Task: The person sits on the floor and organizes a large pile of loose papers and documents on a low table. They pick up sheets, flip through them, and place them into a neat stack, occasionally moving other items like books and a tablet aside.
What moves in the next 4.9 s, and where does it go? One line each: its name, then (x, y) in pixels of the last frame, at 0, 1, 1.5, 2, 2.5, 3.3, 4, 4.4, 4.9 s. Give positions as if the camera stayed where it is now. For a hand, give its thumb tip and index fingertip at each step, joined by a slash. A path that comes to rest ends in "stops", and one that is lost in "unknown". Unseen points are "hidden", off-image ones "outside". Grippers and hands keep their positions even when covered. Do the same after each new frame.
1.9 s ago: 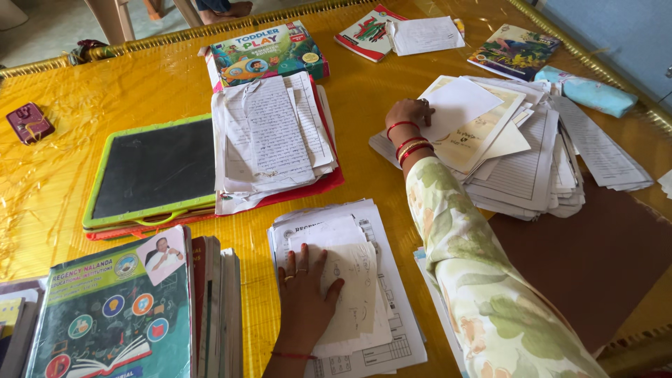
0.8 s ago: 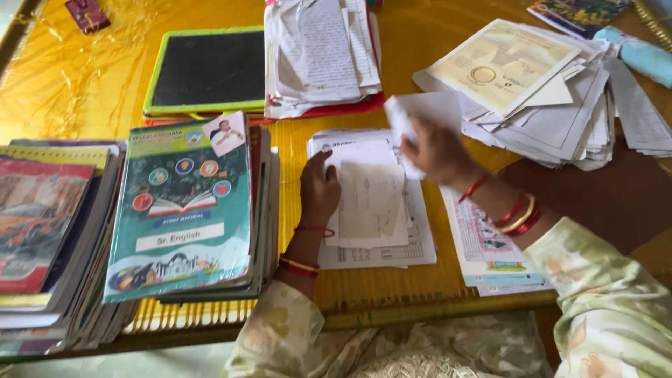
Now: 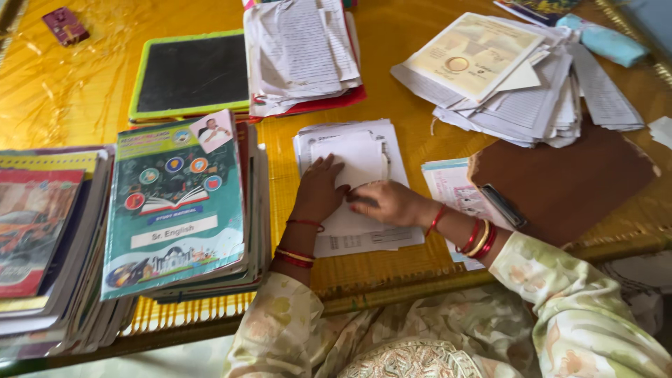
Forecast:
small blank white paper: (348, 173) (347, 188) (347, 188) (347, 188) hidden hidden hidden hidden hidden
cream certificate with white back: (475, 56) (467, 54) (466, 31) (425, 115) (359, 179) stops
lined handwritten sheet: (422, 82) (422, 82) (422, 82) (422, 82) (422, 82) (457, 62) (432, 90) (355, 170) (353, 180)
left hand: (347, 189)/(341, 163) (347, 188)/(339, 164) (344, 188)/(337, 165) (331, 174)/(337, 161) (321, 156)/(317, 143) (357, 184)/(333, 151) (354, 169)/(326, 137) (301, 140)/(339, 137) (309, 141)/(305, 137)
right hand: (355, 211)/(354, 199) (467, 95)/(469, 81) (495, 24)/(505, 25) (488, 30)/(489, 16) (385, 117)/(388, 112) (430, 107)/(441, 102) (406, 120)/(403, 112) (404, 116)/(389, 110) (382, 118)/(386, 113)

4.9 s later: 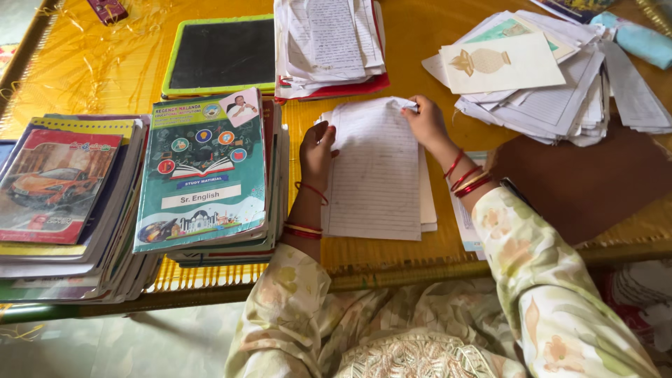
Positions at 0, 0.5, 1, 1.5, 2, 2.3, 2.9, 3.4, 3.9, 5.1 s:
cream card with gold pot design: (501, 63) (501, 63) (501, 63) (494, 67) (441, 158) (378, 194) (375, 182) (381, 173) stops
left hand: (331, 127)/(327, 124) (358, 156)/(332, 130) (383, 167)/(360, 137) (378, 167)/(355, 139) (373, 170)/(351, 141) (333, 141)/(334, 135) (349, 156)/(333, 131) (341, 163)/(329, 133) (343, 159)/(328, 140) (374, 179)/(369, 153)
right hand: (403, 110)/(407, 106) (397, 107)/(399, 105) (430, 95)/(432, 82) (450, 87)/(452, 93) (391, 116)/(392, 111) (352, 132)/(352, 130) (339, 136)/(338, 136) (384, 144)/(389, 132) (405, 170)/(414, 155) (378, 192)/(387, 154)

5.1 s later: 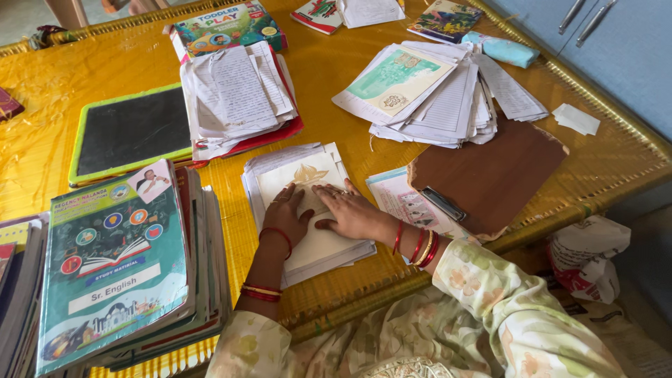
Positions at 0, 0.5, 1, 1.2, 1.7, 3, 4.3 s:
green and cream invitation card: (399, 82) (399, 82) (399, 82) (393, 75) (356, 58) (317, 203) (313, 209)
sheet with gray photocopied panel: hidden hidden hidden hidden (401, 74) (401, 74) (382, 69)
left hand: (312, 213)/(302, 189) (320, 218)/(297, 187) (320, 218)/(298, 188) (320, 219)/(298, 187) (322, 218)/(301, 187) (256, 181)/(246, 173) (325, 213)/(310, 185)
right hand: (316, 225)/(317, 187) (328, 188)/(325, 164) (381, 116)/(395, 101) (384, 111)/(390, 98) (379, 98)/(376, 94) (274, 166)/(273, 162) (403, 82)/(406, 88)

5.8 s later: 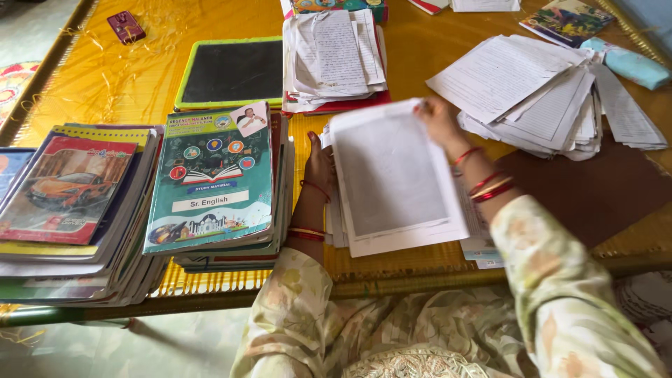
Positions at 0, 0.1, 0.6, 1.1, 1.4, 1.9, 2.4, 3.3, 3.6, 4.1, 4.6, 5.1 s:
sheet with gray photocopied panel: (395, 176) (383, 182) (379, 177) (378, 178) (375, 178) (374, 180) (374, 180) (374, 180) (374, 180) (374, 180) (374, 180) hidden
white printed text pages: (498, 78) (498, 78) (498, 78) (498, 78) (498, 78) (498, 78) (498, 78) (498, 78) (500, 70) (477, 68) (399, 159) (376, 172)
left hand: (310, 136)/(345, 145) (339, 143)/(330, 155) (334, 161)/(315, 151) (330, 165)/(319, 163) (330, 169)/(320, 174) (357, 161)/(344, 144) (376, 182)/(367, 163) (375, 185)/(366, 165) (375, 185)/(366, 165) (374, 182)/(368, 165) (323, 144)/(333, 142) (331, 151)/(319, 142)
right hand: (412, 107)/(414, 107) (401, 120)/(403, 126) (408, 126)/(418, 116) (420, 168)/(419, 164) (416, 169)/(415, 162) (457, 130)/(464, 121) (473, 126)/(483, 119) (475, 126)/(486, 121) (486, 119)/(485, 116) (523, 46)/(519, 35) (441, 87)/(438, 88) (396, 118)/(403, 122)

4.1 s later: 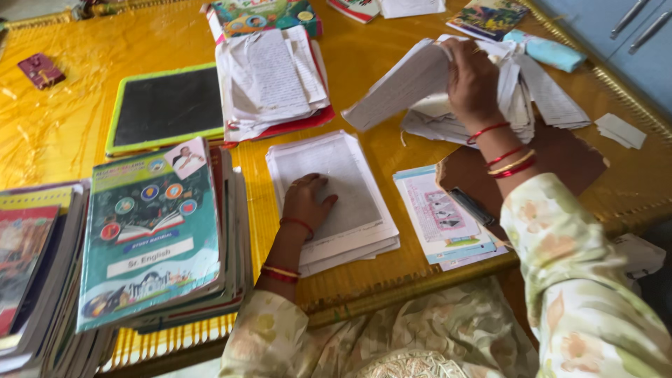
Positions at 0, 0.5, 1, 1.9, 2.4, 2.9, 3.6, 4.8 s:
white printed text pages: (403, 84) (355, 172) (336, 188) stops
cream envelope with blue print: (433, 105) (433, 105) (433, 105) (433, 105) (445, 74) (443, 71) (362, 109) (327, 195)
left hand: (333, 198)/(325, 182) (279, 165)/(289, 161) (288, 171)/(274, 164) (344, 198)/(321, 168) (357, 218)/(327, 169) (358, 217)/(328, 169) (307, 167)/(305, 161) (339, 198)/(316, 171)
right hand: (450, 52)/(445, 42) (384, 95)/(382, 96) (347, 130)/(355, 132) (368, 191)/(382, 189) (440, 112)/(439, 102) (443, 98)/(444, 100) (404, 121)/(405, 122) (365, 214)/(360, 206)

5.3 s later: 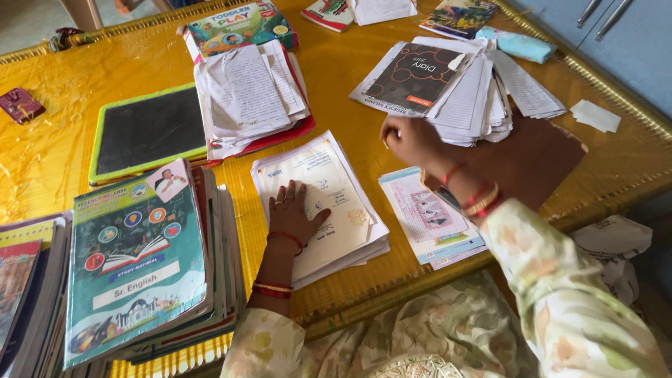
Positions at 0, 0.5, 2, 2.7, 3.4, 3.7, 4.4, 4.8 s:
dark diary cover with orange circles: (416, 78) (418, 75) (308, 197) (310, 210) stops
folded school exam sheet: (368, 92) (368, 92) (368, 92) (368, 92) (368, 92) (368, 92) (440, 75) (395, 68)
left hand: (329, 214)/(301, 185) (330, 214)/(304, 185) (269, 186)/(279, 182) (277, 199)/(264, 187) (308, 201)/(281, 181) (335, 209)/(306, 179) (334, 212)/(305, 183) (331, 215)/(304, 184)
right hand: (389, 133)/(384, 135) (399, 111)/(415, 96) (351, 230)/(334, 212) (344, 211)/(350, 185) (355, 201)/(355, 183) (424, 134)/(425, 132) (463, 91)/(457, 103) (401, 126)/(403, 112)

